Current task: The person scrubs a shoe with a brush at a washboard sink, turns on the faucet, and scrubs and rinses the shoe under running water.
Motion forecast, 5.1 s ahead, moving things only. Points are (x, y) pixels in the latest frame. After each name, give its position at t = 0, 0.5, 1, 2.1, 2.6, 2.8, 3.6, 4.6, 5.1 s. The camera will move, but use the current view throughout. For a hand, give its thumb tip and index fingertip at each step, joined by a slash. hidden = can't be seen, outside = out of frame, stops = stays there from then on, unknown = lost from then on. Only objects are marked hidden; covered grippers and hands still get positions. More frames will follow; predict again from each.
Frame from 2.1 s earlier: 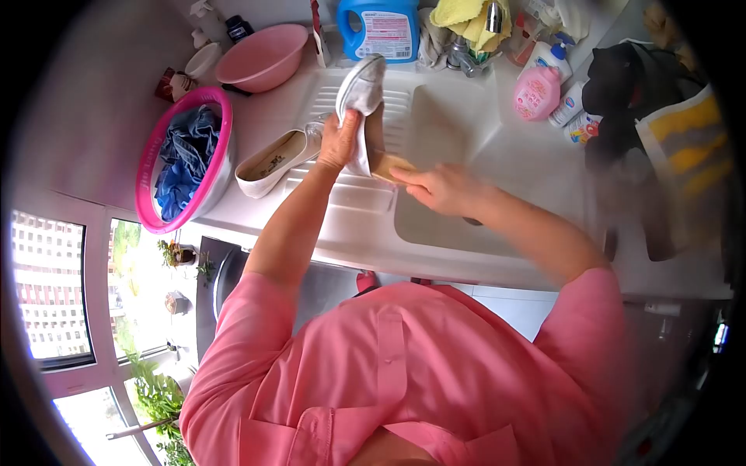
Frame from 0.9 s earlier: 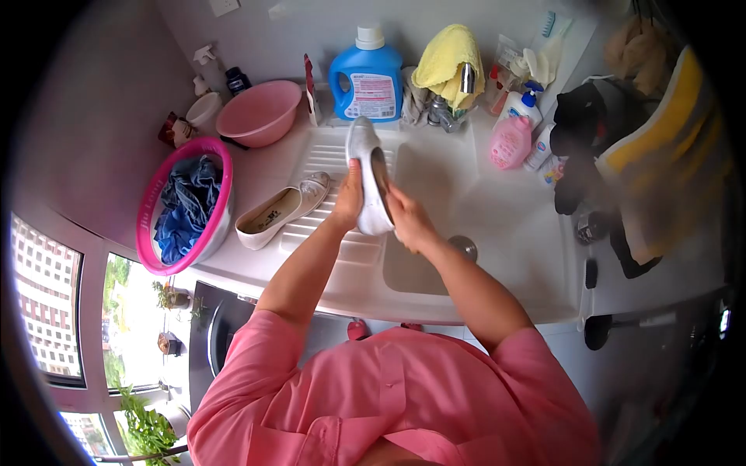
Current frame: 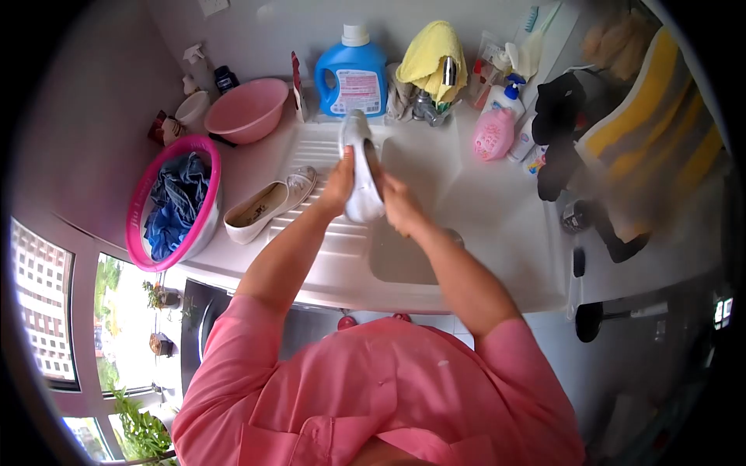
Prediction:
white canvas shoe: (360, 167) (379, 186) (363, 195) (356, 186) (353, 185) (348, 186) stops
wooden brush with pink bristles: (377, 172) (408, 201) (401, 206) (380, 179) (374, 177) (368, 180) stops
left hand: (347, 144)/(358, 161) (363, 140)/(377, 150) (353, 152)/(371, 159) (350, 162)/(370, 167) (347, 162)/(364, 162) (341, 166)/(361, 164) (337, 167)/(360, 166) unknown
right hand: (382, 178)/(380, 171) (390, 162)/(388, 148) (408, 234)/(402, 223) (474, 230)/(468, 216) (497, 190)/(453, 189) (451, 154)/(457, 143) (437, 129)/(437, 120) (425, 165)/(425, 165) (444, 110)/(443, 109)

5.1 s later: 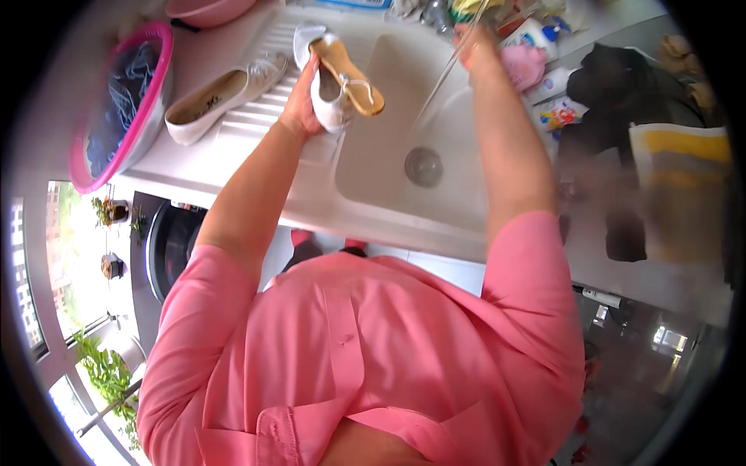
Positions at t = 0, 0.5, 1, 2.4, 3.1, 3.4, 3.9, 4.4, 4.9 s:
white canvas shoe: (323, 84) (331, 99) (331, 101) (325, 77) (351, 60) (356, 84) (323, 99) (324, 92) (298, 85)
wooden brush with pink bristles: (347, 76) (362, 91) (358, 95) (331, 73) (377, 68) (386, 104) (343, 63) (345, 31) (342, 43)
left hand: (314, 55)/(343, 56) (321, 51)/(348, 59) (319, 52)/(343, 58) (292, 56)/(347, 53) (355, 54)/(348, 35) (365, 69)/(340, 67) (333, 81)/(325, 75) (326, 76)/(315, 72) (288, 84)/(288, 84)
right hand: (461, 24)/(459, 23) (494, 99)/(480, 88) (451, 208)/(455, 187) (339, 100)/(356, 69) (369, 67)/(370, 46) (389, 87)/(380, 94) (361, 109)/(354, 74) (344, 65)/(348, 38) (353, 64)/(353, 45)

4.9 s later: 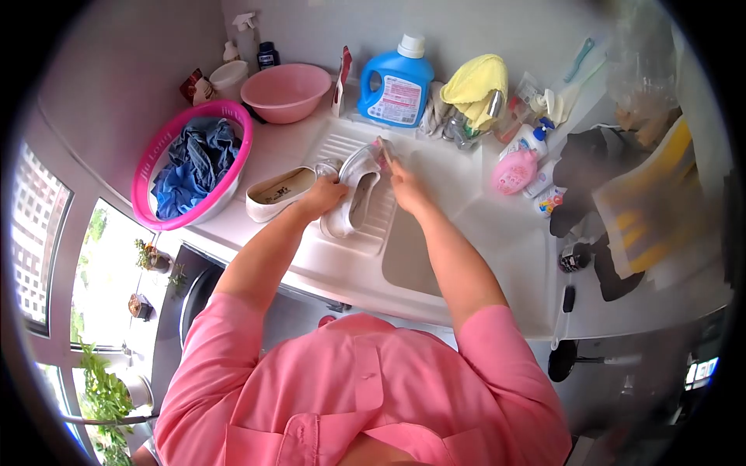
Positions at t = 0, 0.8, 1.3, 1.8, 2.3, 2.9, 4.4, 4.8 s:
white canvas shoe: (354, 190) (369, 189) (376, 180) (369, 185) (356, 174) (362, 170) (380, 176) (366, 179)
wooden brush with pink bristles: (387, 158) (403, 157) (394, 159) (377, 144) (375, 181) (415, 203) (409, 194) (374, 185)
left hand: (348, 188)/(345, 188) (349, 204)/(346, 198) (368, 205)/(368, 203) (368, 188)/(358, 187) (356, 194)/(350, 197) (383, 182)/(377, 184) (368, 165)/(383, 162) (349, 184)/(374, 182)
right hand: (395, 176)/(394, 160) (413, 176)/(411, 163) (399, 190)/(400, 169) (382, 161)/(383, 144) (387, 220)/(385, 194) (424, 234)/(426, 214) (417, 242)/(422, 214) (384, 226)/(386, 195)

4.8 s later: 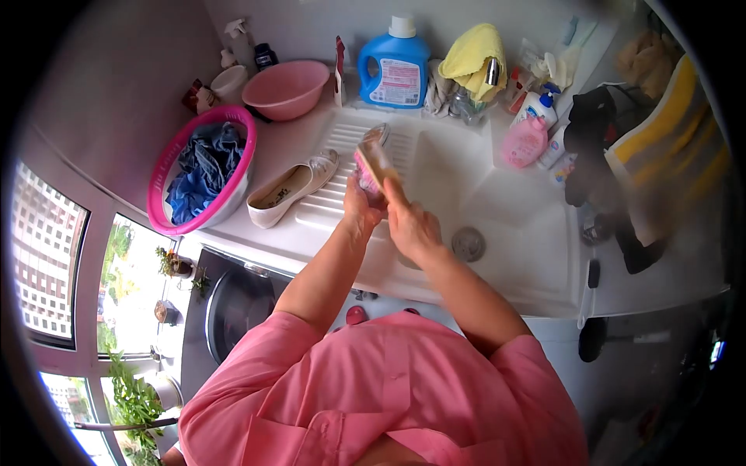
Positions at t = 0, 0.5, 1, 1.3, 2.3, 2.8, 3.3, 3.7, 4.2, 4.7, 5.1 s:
white canvas shoe: (372, 163) (374, 168) (365, 158) (346, 162) (340, 183) (351, 180) (362, 166) (353, 179) (359, 181) (371, 172) (371, 163)
wooden brush with pink bristles: (378, 168) (393, 136) (398, 132) (399, 143) (378, 162) (412, 163) (400, 179) (395, 165) (409, 162) (417, 177) (419, 168)
left hand: (356, 170)/(381, 166) (353, 174)/(369, 172) (352, 175)/(365, 179) (350, 169)/(357, 179) (363, 167)/(362, 176) (398, 205)/(392, 196) (389, 214)/(391, 205) (404, 225)/(406, 214) (406, 222)/(407, 212) (418, 220)/(399, 178) (415, 210)/(400, 172)
right hand: (392, 208)/(391, 177) (396, 159)/(400, 142) (403, 148)/(405, 138) (406, 159)/(410, 142) (395, 198)/(392, 171) (425, 193)/(422, 172) (426, 193)/(421, 176) (401, 169)/(398, 160) (411, 163)/(414, 156) (425, 188)/(428, 178) (427, 174)/(426, 165)

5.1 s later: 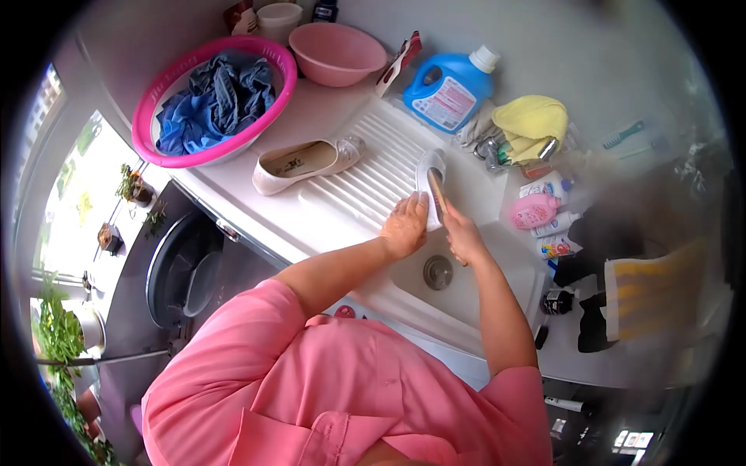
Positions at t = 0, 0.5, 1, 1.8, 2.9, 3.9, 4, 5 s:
white canvas shoe: (430, 189) (428, 179) (395, 144) (384, 156) (354, 131) stops
white canvas shoe: (307, 163) (307, 163) (307, 163) (307, 163) (306, 154) (392, 184) (392, 182) (392, 189)
wooden brush with pink bristles: (438, 196) (447, 186) (465, 205) (419, 152) (422, 175) (430, 193) (426, 197) (403, 164)
left hand: (420, 233)/(423, 193) (421, 213)/(420, 179) (382, 145)/(378, 145) (359, 154)/(353, 155) (309, 168)/(309, 160) (390, 203)/(392, 200) (383, 208)/(389, 199) (384, 223)/(387, 218)
right hand: (446, 206)/(445, 195) (459, 216)/(460, 196) (472, 226)/(466, 214) (417, 182)/(423, 161) (421, 197)/(424, 183) (427, 228)/(434, 206) (422, 233)/(428, 210) (407, 193)/(406, 173)

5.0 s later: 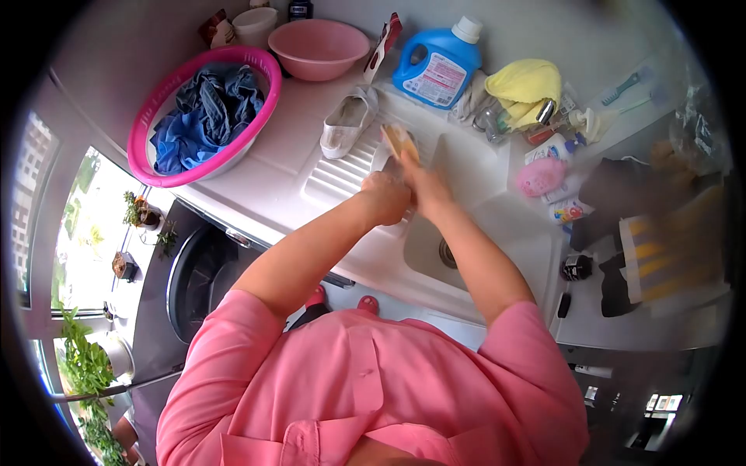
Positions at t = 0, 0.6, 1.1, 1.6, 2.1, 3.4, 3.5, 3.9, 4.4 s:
white canvas shoe: (394, 172) (385, 178) (387, 175) (391, 173) (405, 166) (397, 162) (397, 160) (399, 158) (405, 159)
wooden brush with pink bristles: (402, 147) (388, 155) (397, 158) (408, 133) (424, 180) (421, 164) (416, 171) (420, 167) (420, 158)
left hand: (390, 208)/(394, 203) (384, 215)/(398, 199) (387, 210)/(398, 199) (391, 215)/(401, 204) (392, 215)/(408, 198) (405, 218)/(413, 206) (405, 216)/(412, 205) (405, 212)/(411, 200) (415, 211)/(417, 200)
right hand: (410, 175)/(407, 155) (411, 179)/(401, 160) (419, 179)/(408, 160) (420, 152)/(415, 130) (453, 196)/(439, 182) (423, 168)/(423, 154) (424, 184)/(420, 168) (428, 173)/(425, 160) (424, 160)/(420, 147)

